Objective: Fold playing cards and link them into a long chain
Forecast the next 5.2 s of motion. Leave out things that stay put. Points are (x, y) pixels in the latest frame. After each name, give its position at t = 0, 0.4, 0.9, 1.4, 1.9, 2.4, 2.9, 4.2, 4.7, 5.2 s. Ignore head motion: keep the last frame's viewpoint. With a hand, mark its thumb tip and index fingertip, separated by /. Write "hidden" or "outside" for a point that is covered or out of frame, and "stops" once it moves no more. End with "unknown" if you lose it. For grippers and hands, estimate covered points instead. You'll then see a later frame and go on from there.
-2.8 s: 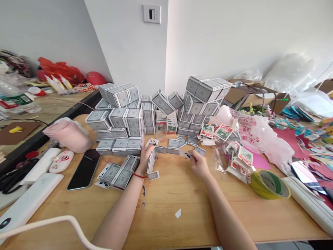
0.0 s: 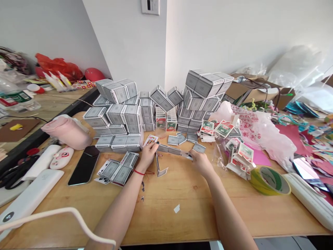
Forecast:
chain of linked playing cards: (164, 149) (165, 149) (165, 150) (165, 150) (166, 150) (168, 174) (162, 181) (161, 186) (160, 189) (159, 186)
left hand: (159, 145)/(160, 149) (160, 145)/(160, 149) (160, 145)/(160, 150) (161, 146)/(161, 150) (161, 145)/(162, 149) (173, 156)/(176, 155) (172, 153)/(172, 148) (165, 152)/(168, 155) (170, 154)/(170, 152) (171, 152)/(169, 154)
right hand: (196, 161)/(190, 159) (194, 161)/(186, 158) (191, 161)/(185, 158) (188, 161)/(183, 160) (185, 159)/(182, 159) (187, 147)/(187, 153) (177, 151)/(176, 149) (175, 150)/(174, 153) (173, 154)/(172, 158) (173, 153)/(172, 157)

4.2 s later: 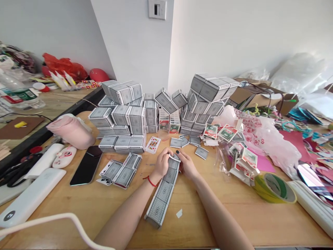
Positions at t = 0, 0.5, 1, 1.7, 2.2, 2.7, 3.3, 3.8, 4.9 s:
chain of linked playing cards: (164, 190) (163, 192) (162, 189) (163, 191) (163, 182) (164, 181) (167, 183) (160, 184) (157, 186)
folded gray-backed playing card: (201, 153) (201, 153) (201, 153) (201, 153) (201, 153) (197, 151) (183, 154) (179, 154) (180, 153)
left hand: (168, 155)/(172, 157) (173, 156)/(173, 155) (175, 155)/(172, 156) (173, 154)/(172, 158) (172, 152)/(178, 150) (165, 148)/(170, 145) (168, 150)/(170, 151) (167, 149)/(172, 149) (168, 150)/(170, 153)
right hand: (178, 153)/(177, 156) (176, 157)/(175, 161) (177, 156)/(175, 160) (176, 158)/(174, 160) (183, 153)/(182, 150) (196, 153)/(201, 149) (183, 157)/(185, 149) (179, 157)/(180, 154) (182, 157)/(179, 154)

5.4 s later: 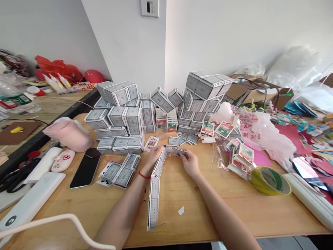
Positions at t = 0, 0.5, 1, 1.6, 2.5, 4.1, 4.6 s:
chain of linked playing cards: (155, 186) (155, 185) (154, 186) (154, 186) (155, 188) (156, 184) (152, 158)
folded gray-backed playing card: (178, 151) (178, 151) (178, 151) (178, 151) (176, 152) (166, 145) (161, 142)
left hand: (164, 149)/(165, 154) (166, 148)/(167, 153) (167, 149)/(168, 154) (168, 149)/(170, 154) (170, 150)/(174, 155) (160, 149)/(162, 144) unknown
right hand: (181, 155)/(178, 153) (181, 155)/(178, 153) (180, 155)/(178, 152) (179, 155)/(177, 151) (177, 154)/(175, 151) (170, 149)/(167, 144) (158, 153)/(154, 140)

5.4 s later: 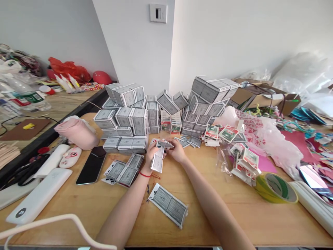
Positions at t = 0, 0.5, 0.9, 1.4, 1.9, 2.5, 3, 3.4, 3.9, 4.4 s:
chain of linked playing cards: (158, 158) (159, 158) (161, 156) (162, 156) (162, 153) (162, 153) (162, 155) (162, 155) (162, 156) (163, 158)
folded gray-backed playing card: (166, 144) (170, 142) (173, 149) (176, 151) stops
short strip of linked playing cards: (168, 204) (168, 204) (168, 204) (166, 206) (181, 184) stops
right hand: (166, 150)/(166, 142) (174, 142)/(174, 143) (182, 146)/(186, 146) (155, 213)/(158, 186) (170, 184)/(164, 167) (170, 177)/(163, 168) stops

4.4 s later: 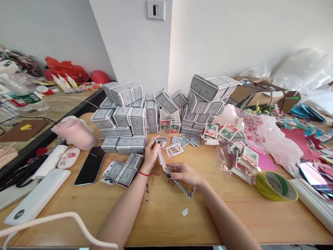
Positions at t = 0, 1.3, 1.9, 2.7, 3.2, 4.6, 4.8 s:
chain of linked playing cards: (162, 158) (165, 166) (172, 172) (162, 162) (161, 162) (165, 156) (166, 157)
folded gray-backed playing card: (176, 140) (176, 140) (176, 140) (176, 140) (176, 141) (184, 149) (184, 151)
short strip of linked playing cards: (181, 185) (174, 186) hidden hidden hidden hidden hidden
left hand: (160, 144)/(160, 137) (161, 145)/(159, 135) (170, 154)/(174, 147) (156, 146)/(161, 143) stops
right hand: (170, 178)/(164, 168) (165, 172)/(164, 162) (169, 166)/(167, 162) (176, 157)/(176, 147) (177, 144)/(182, 135) (187, 152)/(187, 149) (186, 154)/(186, 149)

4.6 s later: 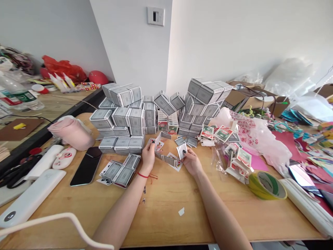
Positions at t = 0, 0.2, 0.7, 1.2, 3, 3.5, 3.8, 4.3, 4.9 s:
folded gray-backed playing card: (182, 150) (181, 151) (179, 153) (180, 153) (180, 153) (178, 156) (177, 158) (176, 159) (175, 161)
right hand: (184, 152)/(184, 150) (183, 155)/(183, 150) (182, 155)/(179, 148) (183, 155)/(181, 152) (176, 159)/(179, 148) unknown

